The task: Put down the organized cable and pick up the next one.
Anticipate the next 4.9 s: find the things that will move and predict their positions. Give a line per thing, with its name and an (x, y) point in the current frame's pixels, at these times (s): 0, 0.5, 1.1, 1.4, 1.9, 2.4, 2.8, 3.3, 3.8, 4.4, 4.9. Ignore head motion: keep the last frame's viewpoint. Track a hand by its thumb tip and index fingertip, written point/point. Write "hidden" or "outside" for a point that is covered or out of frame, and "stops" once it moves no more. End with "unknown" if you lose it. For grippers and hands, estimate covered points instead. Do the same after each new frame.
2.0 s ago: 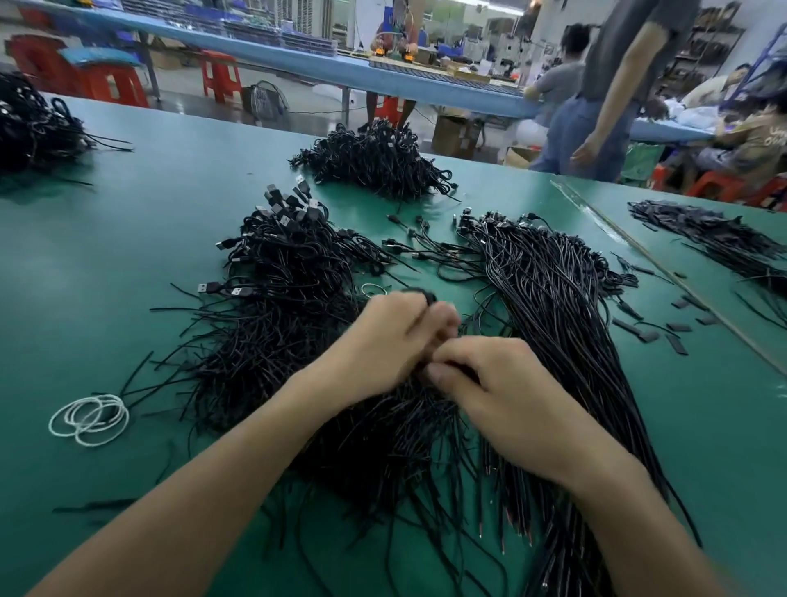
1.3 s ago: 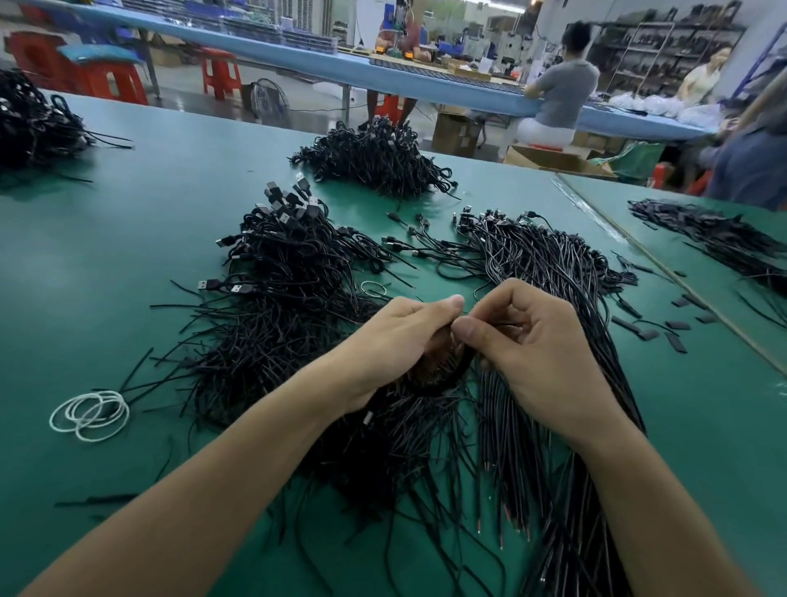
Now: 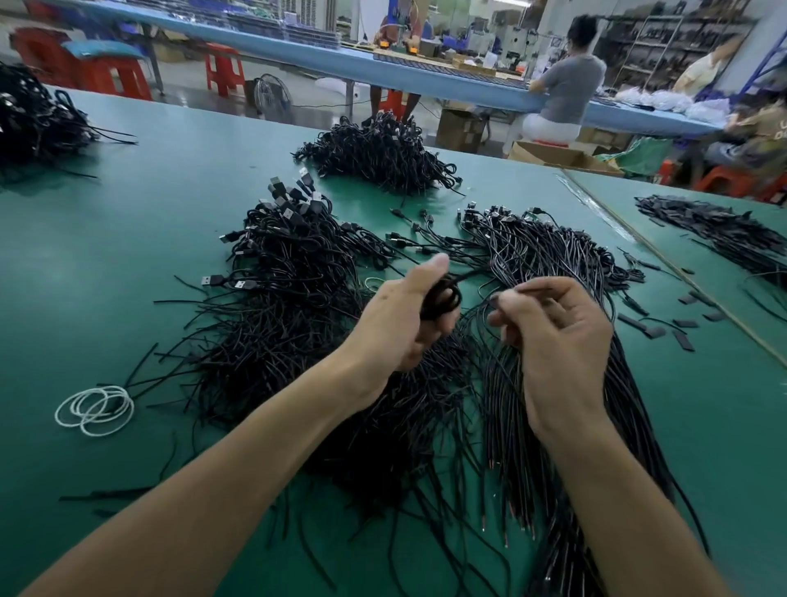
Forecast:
black USB cable: (437, 302) (451, 317) (432, 323) (433, 364) (447, 374) (444, 368) (405, 409) (489, 292) (453, 315) (455, 316) (459, 344)
black twist tie: (482, 308) (426, 285) (429, 315) (438, 353) (444, 368) (448, 363) (459, 334) (471, 299) (457, 330) (459, 332) hidden
left hand: (442, 254)/(455, 331) (449, 274)/(482, 280) (440, 265)/(441, 332) (464, 312)/(461, 391) (476, 420)/(457, 402) (467, 407)/(467, 419) (461, 378)/(451, 368) (473, 309)/(462, 300) (449, 260)/(483, 290) (434, 306)/(448, 303) (483, 322)/(460, 302)
right hand: (499, 296)/(514, 293) (479, 295)/(459, 291) (444, 337)/(443, 337) (439, 345)/(440, 349) (448, 366)/(444, 363) (437, 362)/(439, 349) (459, 350)/(455, 355) (483, 302)/(481, 310) (463, 332)/(457, 345) (458, 330)/(452, 341) (457, 345)/(447, 355)

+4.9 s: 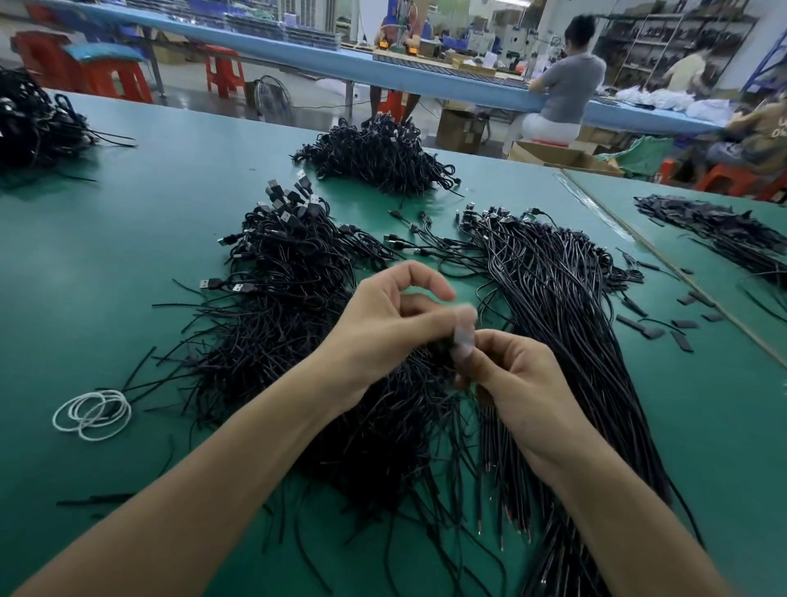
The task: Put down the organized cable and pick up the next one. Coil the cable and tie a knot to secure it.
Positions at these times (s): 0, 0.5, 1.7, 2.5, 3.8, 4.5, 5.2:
black USB cable: (455, 345) (441, 335) (374, 241) stops
black USB cable: hidden hidden hidden (495, 342) (451, 247) (443, 262) (438, 254)
left hand: (478, 322)/(455, 302) (430, 348)/(437, 327) (401, 241)/(388, 217) (414, 285)/(420, 286) (436, 205)/(390, 232) (431, 260)/(386, 308) (404, 259)/(371, 303)
right hand: (452, 345)/(443, 356) (443, 337)/(434, 350) (501, 355)/(497, 347) (497, 374)/(484, 380) (585, 323)/(583, 351) (485, 251)/(475, 255) (511, 241)/(498, 246)

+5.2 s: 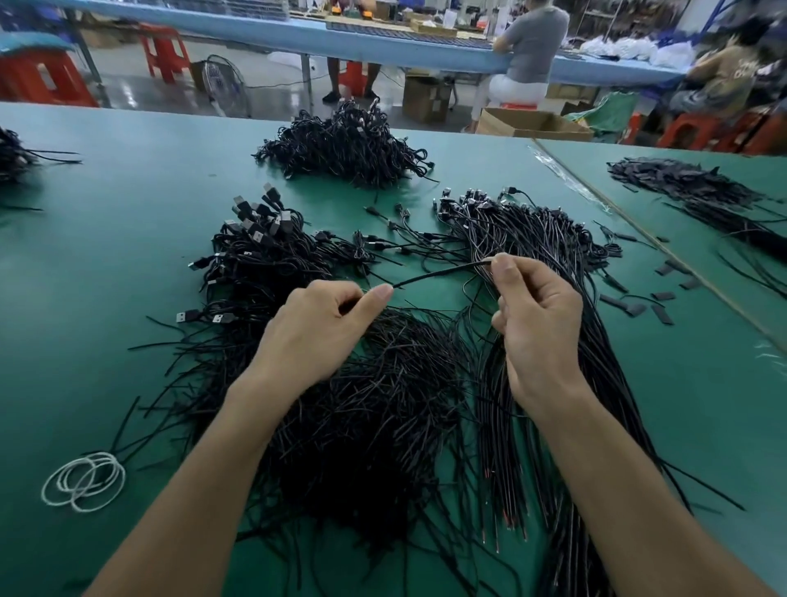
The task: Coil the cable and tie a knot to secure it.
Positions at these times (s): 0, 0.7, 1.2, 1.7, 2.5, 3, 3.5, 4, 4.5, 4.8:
black USB cable: (424, 276) (369, 350) (415, 336) (365, 324) (377, 341) (411, 366) (400, 363) (367, 303) (368, 307) (406, 329)
black twist tie: hidden hidden hidden hidden hidden hidden hidden hidden (445, 338) (454, 306)
left hand: (390, 287)/(360, 331) (345, 220)/(364, 266) (425, 293)/(417, 370) (355, 244)/(402, 246) (386, 270)/(417, 275) (445, 314)/(408, 392) (422, 294)/(460, 337) (367, 256)/(366, 325) (346, 249)/(383, 326) (404, 286)/(425, 354)
right hand: (499, 256)/(486, 263) (390, 337)/(394, 350) (414, 323)/(430, 339) (389, 369)/(387, 387) (381, 389)/(384, 414) (427, 355)/(438, 346) (410, 323)/(424, 320) (415, 387)/(434, 403) (445, 333)/(447, 330) (481, 277)/(488, 273)

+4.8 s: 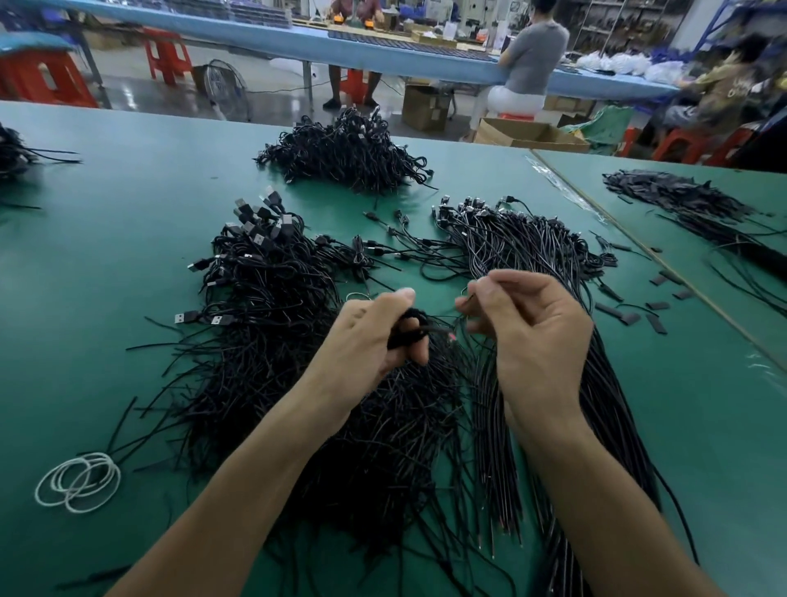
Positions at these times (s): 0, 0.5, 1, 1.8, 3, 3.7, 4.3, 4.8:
black USB cable: (406, 332) (403, 324) (403, 327) (400, 359) (408, 371) (454, 312) (438, 333) (446, 342)
black twist tie: (453, 310) (377, 318) (389, 333) (395, 353) (415, 357) (442, 318) (428, 347) (458, 335)
left hand: (404, 289)/(424, 357) (389, 269)/(431, 300) (397, 272)/(418, 350) (453, 362)/(449, 399) (471, 411)/(454, 380) (438, 326)/(445, 305) (403, 274)/(440, 287) (467, 350)/(457, 332)
right hand: (480, 282)/(486, 278) (409, 322)/(409, 305) (411, 343)/(410, 344) (405, 369)/(403, 379) (418, 353)/(424, 357) (449, 332)/(454, 338) (421, 348)/(416, 352) (452, 336)/(455, 342)

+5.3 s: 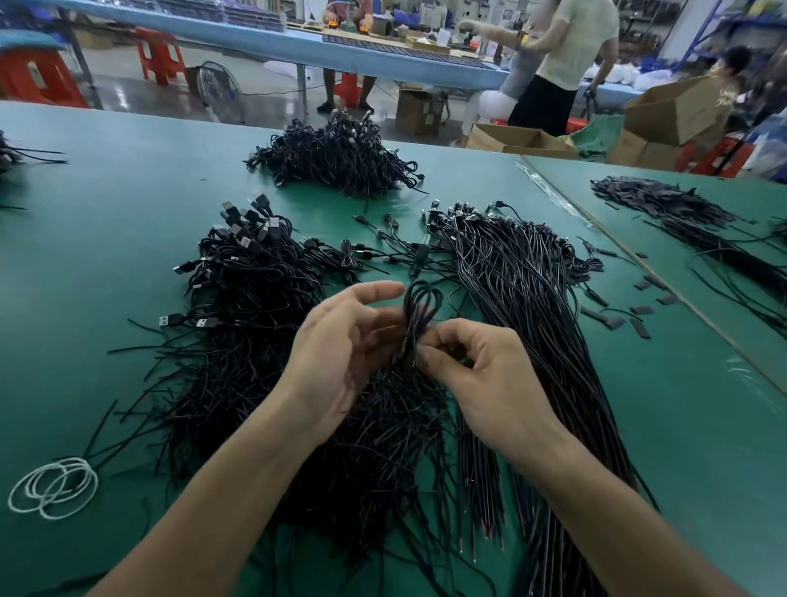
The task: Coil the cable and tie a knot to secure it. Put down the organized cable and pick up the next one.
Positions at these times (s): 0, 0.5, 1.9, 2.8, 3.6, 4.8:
black USB cable: (417, 322) (439, 329) (361, 253) hidden (345, 255) (345, 255)
black USB cable: hidden hidden hidden (412, 301) (427, 311) (375, 345)
black twist tie: (411, 348) (441, 338) hidden hidden hidden hidden
left hand: (376, 314)/(404, 292) (446, 353)/(411, 322) (370, 280)/(382, 264) (370, 252)/(329, 276) (428, 316)/(405, 377) (402, 281)/(442, 330)
right hand: (410, 349)/(410, 359) (443, 334)/(443, 340) (468, 334)/(477, 314) (523, 306)/(536, 339) (445, 294)/(443, 318) (436, 302)/(433, 345)

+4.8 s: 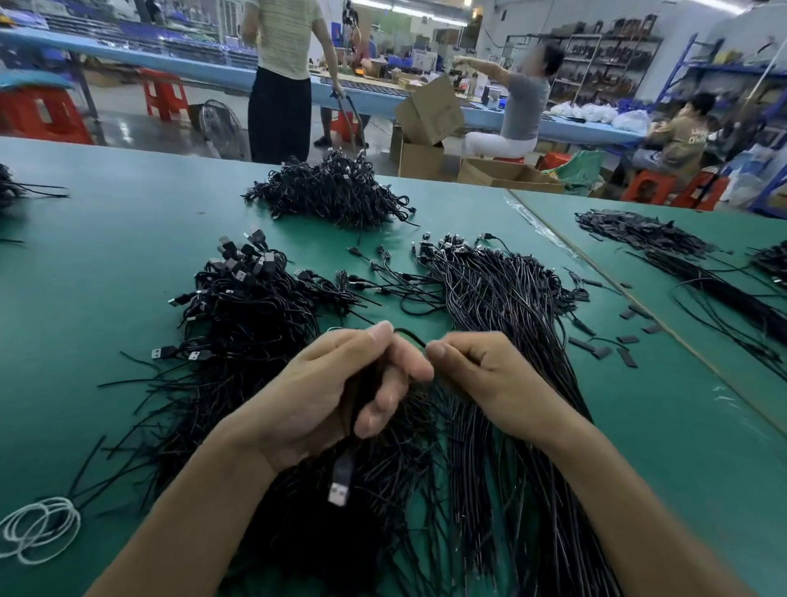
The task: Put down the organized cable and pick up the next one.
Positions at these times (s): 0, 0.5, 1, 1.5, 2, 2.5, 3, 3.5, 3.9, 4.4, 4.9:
black USB cable: (366, 384) (383, 366) (329, 337) (387, 389) (388, 380) (378, 408) (381, 362) (403, 411) (394, 416) (401, 413) (393, 405)
left hand: (392, 323)/(430, 370) (356, 298)/(395, 279) (307, 282)/(319, 254) (368, 348)/(350, 376) (372, 333)/(371, 384) (403, 350)/(422, 414) (388, 345)/(415, 317) (428, 365)/(425, 446) (430, 364)/(388, 425) (428, 356)/(428, 422) (406, 350)/(464, 396)
right hand: (425, 341)/(423, 383) (406, 391)/(415, 415) (421, 363)/(441, 393) (474, 390)/(494, 419) (445, 418)/(446, 406) (413, 342)/(414, 356) (392, 412)/(386, 436) (420, 377)/(429, 379) (429, 400)/(440, 388) (422, 372)/(440, 378) (400, 370)/(413, 371)

